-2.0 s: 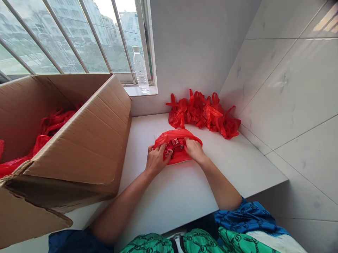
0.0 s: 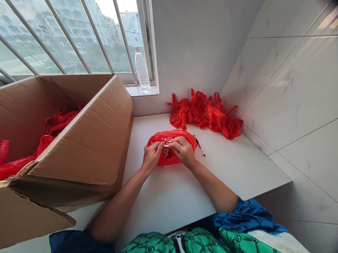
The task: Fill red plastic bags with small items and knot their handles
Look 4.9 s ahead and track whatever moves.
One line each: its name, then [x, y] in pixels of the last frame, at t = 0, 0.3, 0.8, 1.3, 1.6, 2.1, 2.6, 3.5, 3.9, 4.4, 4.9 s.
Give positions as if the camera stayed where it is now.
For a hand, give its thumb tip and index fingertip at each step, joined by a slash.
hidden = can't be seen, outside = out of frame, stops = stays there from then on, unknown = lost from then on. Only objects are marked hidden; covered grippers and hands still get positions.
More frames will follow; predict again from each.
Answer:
red plastic bag: [172, 147] [172, 147] [172, 147] [172, 147] [172, 147] [172, 147] [172, 147] [172, 147] [173, 147] [173, 150] [180, 147]
small red and white packet: [168, 142] [168, 141] [170, 142] [169, 148] [172, 150] [172, 148] [172, 147] [171, 145] [171, 145] [172, 148] hidden
left hand: [162, 142]/[162, 151] [165, 144]/[163, 151] [167, 146]/[168, 148] [167, 145]/[167, 147] [167, 145]/[167, 148] [166, 145]/[165, 150] [165, 144]/[165, 150] [168, 147]/[168, 151] [163, 144]/[162, 150] [157, 155]/[161, 151] [156, 148]/[164, 139]
right hand: [172, 146]/[168, 147] [178, 141]/[175, 135] [172, 145]/[173, 140] [171, 146]/[171, 147] [173, 143]/[175, 149] [175, 141]/[177, 146] [176, 139]/[176, 145] [171, 146]/[170, 146] [172, 144]/[173, 143] [191, 155]/[192, 153] [199, 155]/[203, 156]

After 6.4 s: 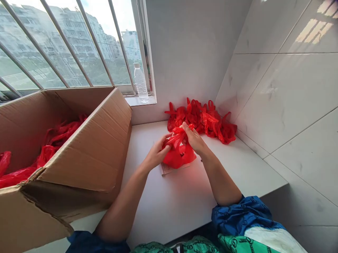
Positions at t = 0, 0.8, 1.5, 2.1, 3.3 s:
red plastic bag: [178, 150] [175, 153] [174, 156] stops
left hand: [174, 145]/[174, 135] [167, 137]/[175, 138] [150, 139]/[148, 136] [170, 149]/[171, 141] [169, 152]/[171, 145]
right hand: [183, 124]/[177, 135] [176, 139]/[175, 138] [203, 159]/[205, 165] [171, 151]/[173, 137] [172, 153]/[173, 144]

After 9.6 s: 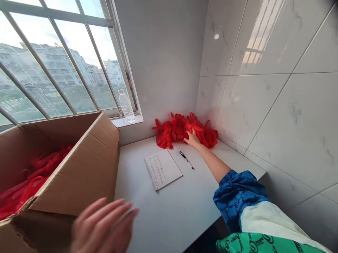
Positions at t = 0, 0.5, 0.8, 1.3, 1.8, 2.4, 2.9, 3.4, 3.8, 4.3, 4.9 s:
red plastic bag: [192, 129] [176, 131] [159, 158] [161, 169] [165, 171] [166, 170] [165, 171] [166, 173] [165, 174] [168, 175] [169, 176]
right hand: [184, 139]/[185, 132] [185, 121]/[181, 122] [172, 146]/[169, 148] [168, 168]/[168, 160] [168, 171]/[171, 171] [174, 161]/[172, 158] [176, 162]/[172, 162] [167, 164]/[167, 166] [170, 161]/[172, 162] [168, 160]/[170, 163] [167, 167]/[164, 159]

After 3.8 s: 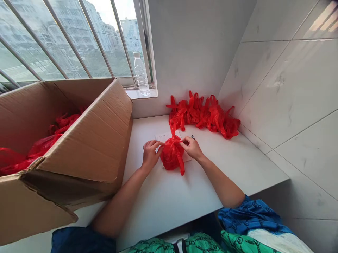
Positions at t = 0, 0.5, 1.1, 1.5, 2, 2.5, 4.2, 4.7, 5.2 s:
red plastic bag: [172, 153] [175, 155] [176, 156] [176, 156] [176, 156] [176, 156] [173, 148] [170, 147] [168, 145]
left hand: [164, 146]/[165, 145] [172, 152]/[171, 154] [175, 154]/[174, 143] [174, 156]/[172, 145] [174, 156]/[173, 145] [173, 155]/[172, 144] [174, 143]/[173, 144] [170, 140]/[170, 143] [164, 134]/[170, 135]
right hand: [180, 142]/[181, 143] [178, 140]/[179, 144] [175, 147]/[173, 138] [174, 149]/[174, 139] unknown

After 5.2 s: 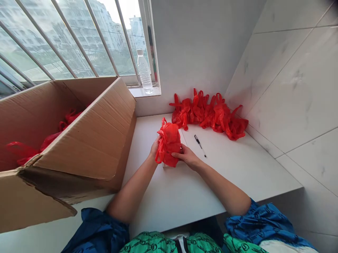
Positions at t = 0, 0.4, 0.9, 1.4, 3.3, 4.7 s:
red plastic bag: [169, 144] [168, 145] [105, 133] outside hidden hidden
right hand: [172, 154]/[173, 146] [175, 157]/[172, 145] [170, 160]/[168, 158] [169, 163]/[168, 164] [183, 132]/[180, 131] [187, 139]/[190, 147]

